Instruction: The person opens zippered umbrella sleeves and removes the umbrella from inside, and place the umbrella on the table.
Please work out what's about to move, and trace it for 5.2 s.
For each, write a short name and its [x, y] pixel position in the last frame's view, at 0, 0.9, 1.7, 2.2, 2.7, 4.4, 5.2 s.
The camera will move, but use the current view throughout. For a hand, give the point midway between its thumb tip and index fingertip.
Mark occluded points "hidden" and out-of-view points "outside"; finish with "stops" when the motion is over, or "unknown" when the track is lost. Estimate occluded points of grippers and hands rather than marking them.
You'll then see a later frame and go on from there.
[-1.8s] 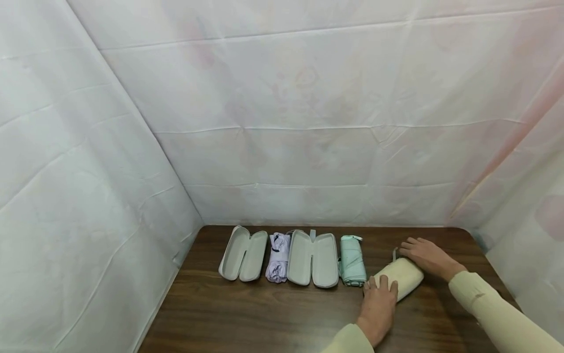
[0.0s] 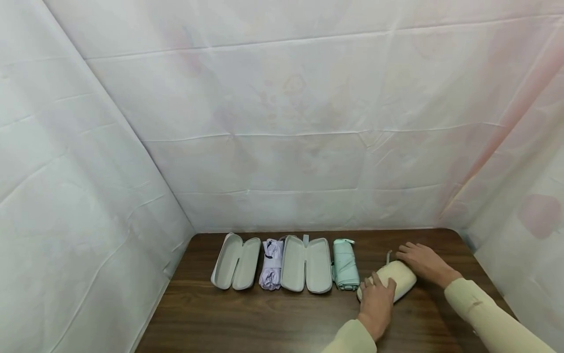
left hand: [391, 295] [392, 289] [392, 289] [392, 290] [392, 291] [395, 287] [383, 303]
right hand: [403, 261] [411, 263] [416, 267] [420, 272] [426, 285] [407, 299] [406, 303]

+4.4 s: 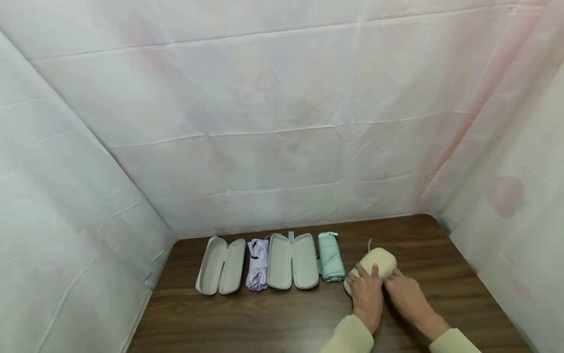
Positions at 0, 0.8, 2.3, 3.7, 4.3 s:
left hand: [380, 276] [369, 292] [370, 289] stops
right hand: [391, 286] [391, 290] [392, 293] [390, 302] [390, 308]

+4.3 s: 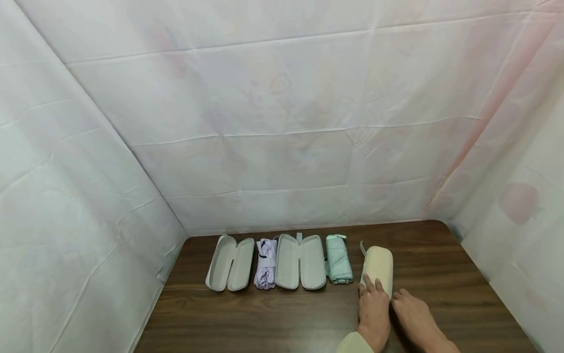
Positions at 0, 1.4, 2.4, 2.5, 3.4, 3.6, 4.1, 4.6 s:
cream zippered umbrella case: [376, 277] [379, 277] [381, 277] [381, 277] [380, 275] [381, 274] [382, 276] [390, 279]
left hand: [379, 290] [387, 298] [391, 294] [392, 294] [395, 290] [395, 287] [390, 286] [392, 284]
right hand: [397, 312] [407, 306] [419, 315] [418, 316] [407, 321] [406, 319] [415, 317] [430, 312]

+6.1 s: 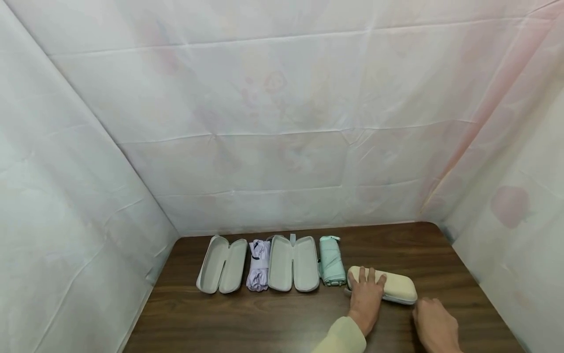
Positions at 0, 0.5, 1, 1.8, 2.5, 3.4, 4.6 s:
right hand: [420, 319] [410, 320] [404, 316] [395, 315] [388, 314] [380, 312] [391, 294]

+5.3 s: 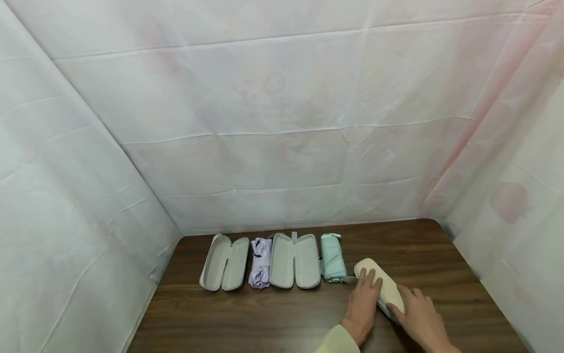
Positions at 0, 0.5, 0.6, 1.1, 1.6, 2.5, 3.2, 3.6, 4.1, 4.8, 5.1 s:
cream zippered umbrella case: [382, 288] [380, 291] [380, 290] [380, 290] [379, 289] [378, 287] [371, 286] [368, 286] [365, 285] stops
left hand: [378, 292] [382, 297] [382, 298] [393, 309] [397, 314] [391, 301] [371, 299] [363, 298] [356, 298] stops
right hand: [395, 298] [395, 302] [394, 302] [397, 304] [400, 304] [401, 305] [404, 298] [400, 294] [382, 294] [379, 293] [379, 289]

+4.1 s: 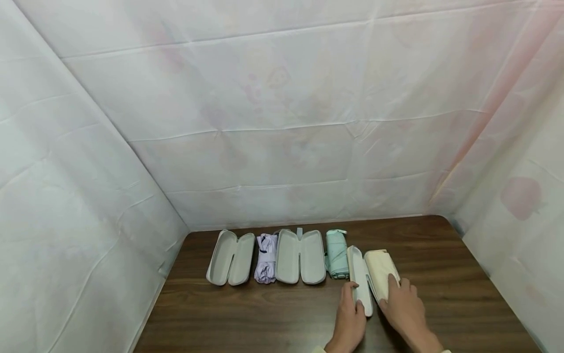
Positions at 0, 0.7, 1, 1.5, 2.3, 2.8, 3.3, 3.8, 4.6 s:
cream zippered umbrella case: [371, 281] [371, 279] [370, 278] [370, 279] [370, 278] [369, 278] [369, 277] [370, 274] [371, 267]
cream folded umbrella: [385, 280] [384, 276] [384, 276] [382, 275] [383, 276] [383, 274] [388, 267] [399, 254] [411, 254]
left hand: [361, 294] [360, 293] [360, 293] [360, 293] [360, 293] [360, 294] [359, 292] [359, 287] [363, 280]
right hand: [388, 291] [385, 290] [385, 286] [384, 287] [385, 284] [384, 284] [392, 271] [404, 258] [416, 258]

